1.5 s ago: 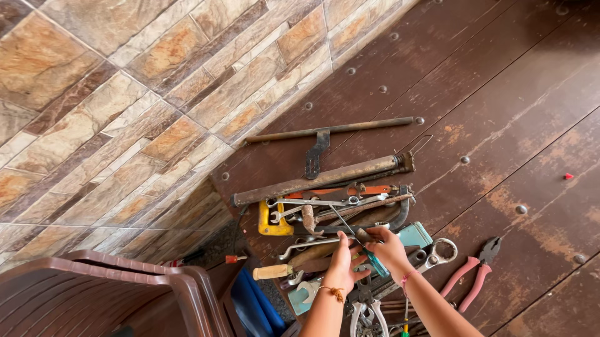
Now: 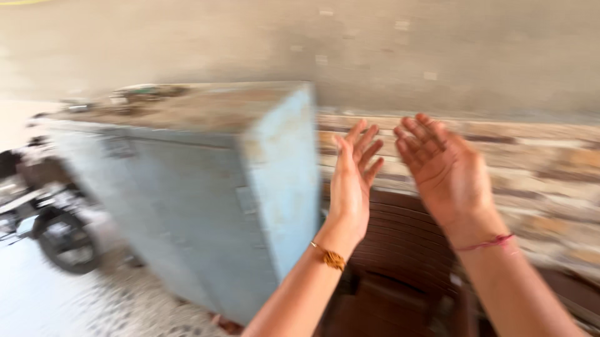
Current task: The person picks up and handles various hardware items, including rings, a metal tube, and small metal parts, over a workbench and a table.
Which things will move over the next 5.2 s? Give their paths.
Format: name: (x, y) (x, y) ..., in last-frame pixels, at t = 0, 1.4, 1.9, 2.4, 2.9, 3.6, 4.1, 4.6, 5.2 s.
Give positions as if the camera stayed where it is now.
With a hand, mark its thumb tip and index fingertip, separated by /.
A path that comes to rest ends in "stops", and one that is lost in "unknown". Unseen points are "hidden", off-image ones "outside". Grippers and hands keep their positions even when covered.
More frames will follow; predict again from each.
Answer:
bunch of brass ring pins: hidden (158, 92) (199, 92) (165, 70) (163, 67) (164, 69) (170, 73) (162, 70) (170, 76)
left hand: (337, 136)/(365, 121) (91, 54)/(121, 59) (155, 56)/(174, 70) (164, 69)/(170, 71) (160, 68)/(165, 68) (160, 67)/(167, 70) (164, 72)/(168, 75) (155, 64)/(161, 70) (163, 64)/(172, 74)
right hand: (444, 125)/(418, 118) (144, 70)/(157, 68) (194, 94)/(194, 88) (160, 65)/(166, 64) (197, 91)/(205, 89) (165, 70)/(168, 68) (165, 93)/(176, 95) (168, 83)/(174, 85) (163, 69)/(165, 66)

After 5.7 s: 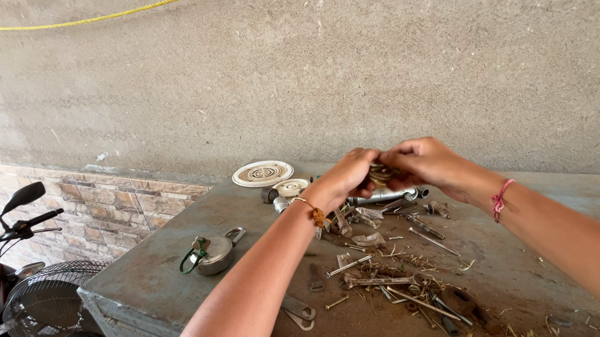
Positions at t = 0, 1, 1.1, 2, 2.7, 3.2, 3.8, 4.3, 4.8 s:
bunch of brass ring pins: (380, 173) (375, 160) (364, 151) (302, 162) (301, 165) (299, 180) (315, 164) (315, 155) (307, 170)
left hand: (376, 155)/(385, 173) (368, 152)/(377, 162) (355, 142)/(367, 149) (286, 142)/(304, 154) (299, 145)/(307, 156) (301, 162)/(305, 173) (315, 156)/(311, 168) (314, 146)/(317, 155) (300, 157)/(307, 167)
right hand: (384, 159)/(381, 166) (382, 159)/(379, 158) (383, 153)/(378, 149) (340, 186)/(338, 180) (336, 173)/(330, 172) (336, 194)/(331, 191) (333, 155)/(327, 150) (334, 178)/(334, 178) (329, 169)/(335, 174)

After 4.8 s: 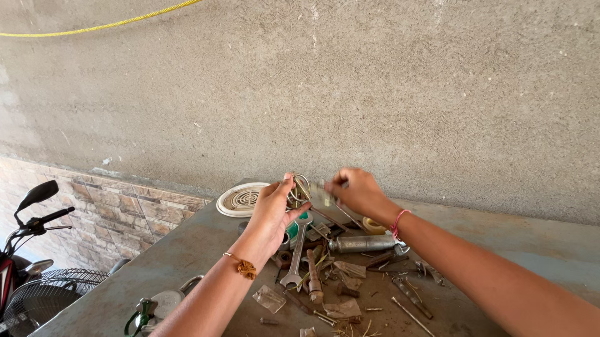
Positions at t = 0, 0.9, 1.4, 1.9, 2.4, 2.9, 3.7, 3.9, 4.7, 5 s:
bunch of brass ring pins: (298, 191) (293, 191) (287, 179) (287, 184) (313, 185) (328, 199) (383, 203) (404, 222) hidden hidden
thick metal tube with ring: (366, 243) (366, 243) (366, 243) (381, 259) (404, 256) (404, 256) (404, 256) (404, 256) (404, 256) hidden
left hand: (290, 176)/(300, 186) (288, 172)/(292, 184) (278, 160)/(287, 170) (279, 162)/(289, 173) (307, 178)/(320, 186) (320, 179)/(323, 190) (341, 141)/(385, 189) (347, 150)/(388, 196) unknown
right hand: (326, 187)/(334, 192) (313, 197)/(320, 196) (327, 246)/(332, 238) (369, 276)/(366, 265) (326, 195)/(335, 158) (325, 188)/(327, 200) (401, 168)/(389, 194) (424, 172)/(404, 206) unknown

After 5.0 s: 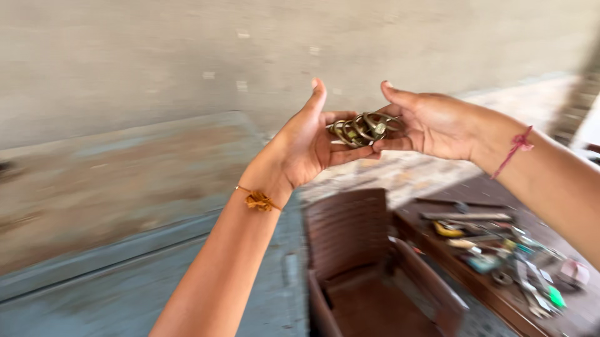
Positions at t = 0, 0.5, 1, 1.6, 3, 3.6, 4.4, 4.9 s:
bunch of brass ring pins: (362, 129) (537, 142) outside (565, 249) (561, 302) stops
small green-handled screwdriver: (554, 295) (554, 295) (554, 295) (554, 295) (554, 295) (525, 276) (516, 291) (511, 298)
single metal ring pin: hidden hidden hidden hidden (514, 280) (515, 280) (517, 280) (548, 268)
left hand: (312, 77)/(362, 120) (508, 87)/(539, 125) (587, 137)/outside (555, 208)/(576, 225) (540, 276)/(548, 302) (529, 290)/(517, 298) (518, 285)/(517, 288) (546, 267)/(543, 269)
right hand: (385, 82)/(365, 125) (571, 101)/(539, 134) outside (589, 216)/(576, 229) (565, 269)/(564, 267) (538, 275)/(524, 267) (526, 279)/(523, 278) (550, 273)/(553, 275)

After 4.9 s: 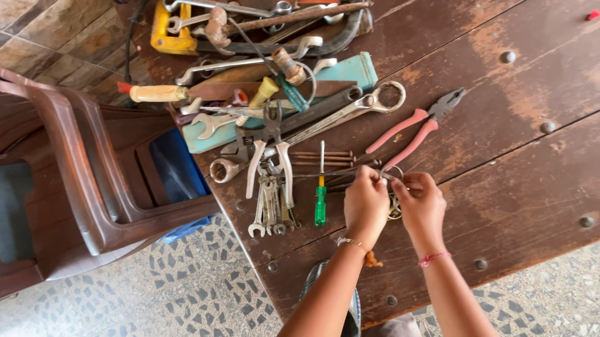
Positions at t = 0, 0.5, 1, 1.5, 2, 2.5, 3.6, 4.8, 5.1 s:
left hand: (382, 178)/(377, 177) (391, 180)/(386, 179) (197, 187)/(249, 147) unknown
right hand: (395, 181)/(403, 180) (412, 182)/(422, 177) (357, 174)/(352, 160) unknown

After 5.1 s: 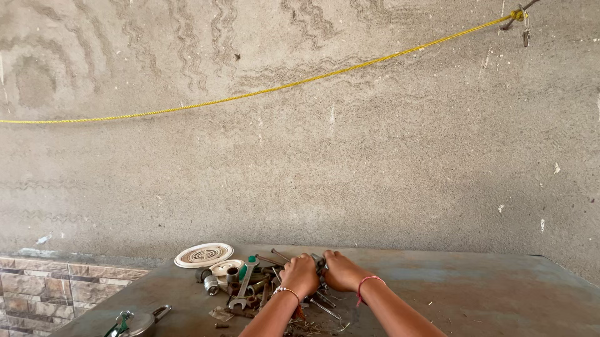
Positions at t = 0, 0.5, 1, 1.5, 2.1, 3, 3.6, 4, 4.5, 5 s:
thick metal tube with ring: (319, 265) (306, 238) (316, 242) (331, 239) (348, 241) hidden hidden hidden hidden hidden
left hand: (309, 279)/(304, 266) (305, 242)/(306, 234) (298, 230)/(304, 239) (303, 241)/(316, 250) (311, 248)/(320, 242) outside unknown
right hand: (329, 273)/(328, 262) (309, 250)/(309, 250) (325, 247)/(324, 245) (350, 223)/(348, 223) (381, 225)/(371, 232) unknown

